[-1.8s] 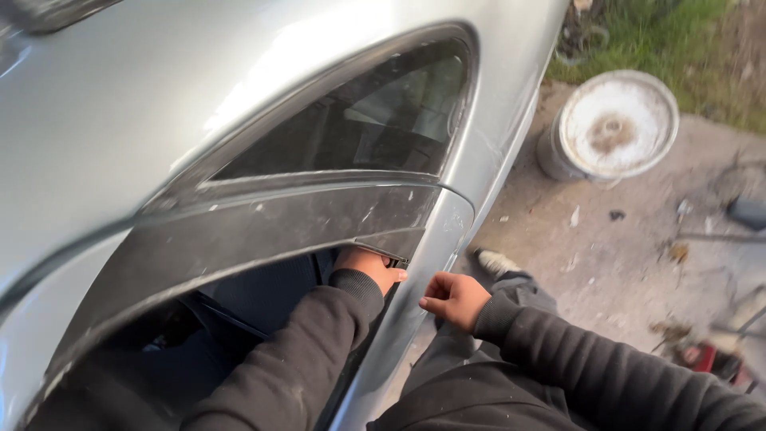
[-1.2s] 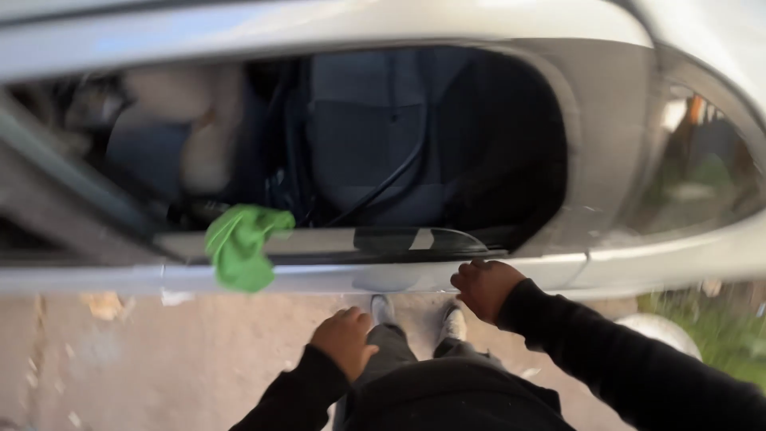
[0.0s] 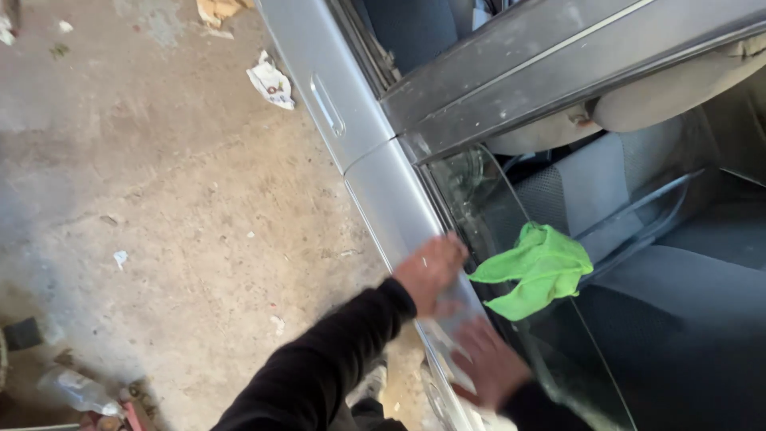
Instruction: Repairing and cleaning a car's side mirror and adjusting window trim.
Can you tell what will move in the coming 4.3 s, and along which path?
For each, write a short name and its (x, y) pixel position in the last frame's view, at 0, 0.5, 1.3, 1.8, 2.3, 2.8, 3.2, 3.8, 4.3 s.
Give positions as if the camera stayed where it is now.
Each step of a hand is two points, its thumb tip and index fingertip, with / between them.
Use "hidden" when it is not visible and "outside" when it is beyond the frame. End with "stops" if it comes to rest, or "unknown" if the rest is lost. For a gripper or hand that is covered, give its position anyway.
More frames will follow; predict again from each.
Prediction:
left hand: (459, 304)/(462, 247) (438, 252)/(447, 229) (461, 276)/(464, 260) (457, 306)/(473, 294) outside/(380, 414) outside outside outside (514, 399)/(522, 361)
right hand: (453, 389)/(458, 355) (414, 332)/(422, 281) (447, 368)/(457, 347) (447, 404)/(464, 368) outside (521, 418)/(526, 398) (531, 417)/(527, 391) outside/(501, 414) (510, 423)/(508, 415)

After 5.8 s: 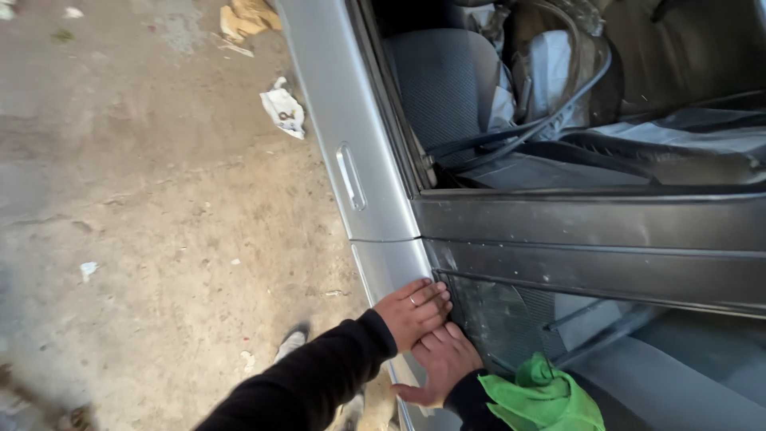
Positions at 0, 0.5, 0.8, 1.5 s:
left hand: (430, 322)/(447, 304) (442, 279)/(435, 271) (438, 278)/(421, 268) (431, 281)/(436, 270)
right hand: (398, 393)/(416, 351) (398, 340)/(421, 334) (389, 342)/(426, 329) (393, 340)/(414, 325)

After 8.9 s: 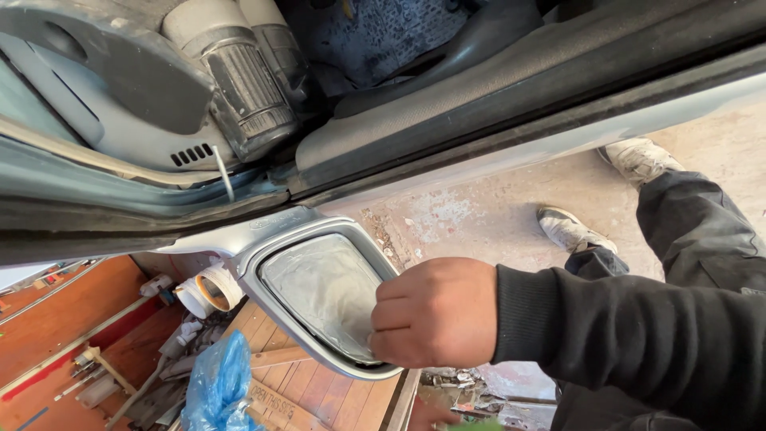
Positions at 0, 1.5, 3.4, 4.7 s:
green microfiber cloth: (476, 426) (363, 402) stops
left hand: (458, 430)/(459, 419) (347, 390)/(336, 367) (322, 374)/(337, 370) (394, 364)/(339, 364)
right hand: (404, 361)/(391, 344) (405, 359)/(391, 348) (392, 368)/(395, 360) (385, 362)/(380, 348)

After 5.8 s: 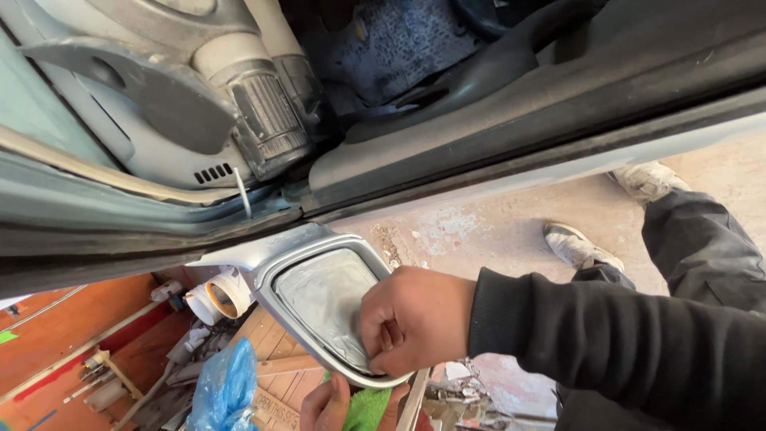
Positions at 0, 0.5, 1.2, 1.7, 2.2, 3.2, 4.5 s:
paint-covered masking tape strip: (327, 302) (327, 302) (327, 302) (327, 302) (327, 302) (327, 302) (338, 314)
right hand: (382, 368)/(380, 359) (381, 368)/(380, 359) (391, 356)/(390, 345) (383, 367)/(383, 362) (382, 365)/(382, 360) (389, 355)/(389, 347) (386, 379)/(381, 354)

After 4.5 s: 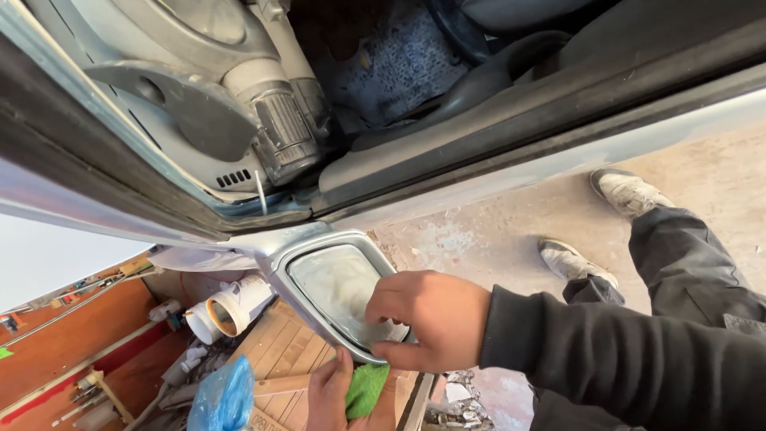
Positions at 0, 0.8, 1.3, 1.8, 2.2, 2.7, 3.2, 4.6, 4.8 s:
paint-covered masking tape strip: (342, 293) (348, 266) (371, 268) (354, 271) (407, 294) (339, 276) (373, 262) (351, 266) (350, 265)
left hand: (394, 362)/(345, 351) (343, 352)/(367, 349) (396, 358)/(346, 348) (401, 360)/(350, 348) (404, 363)/(349, 348) stops
right hand: (384, 354)/(380, 331) (394, 263)/(392, 241) (418, 307)/(427, 304) (376, 290)/(361, 284) (428, 297)/(420, 288) (372, 275)/(344, 263) (387, 280)/(390, 262) (374, 282)/(345, 271) (373, 275)/(361, 261)

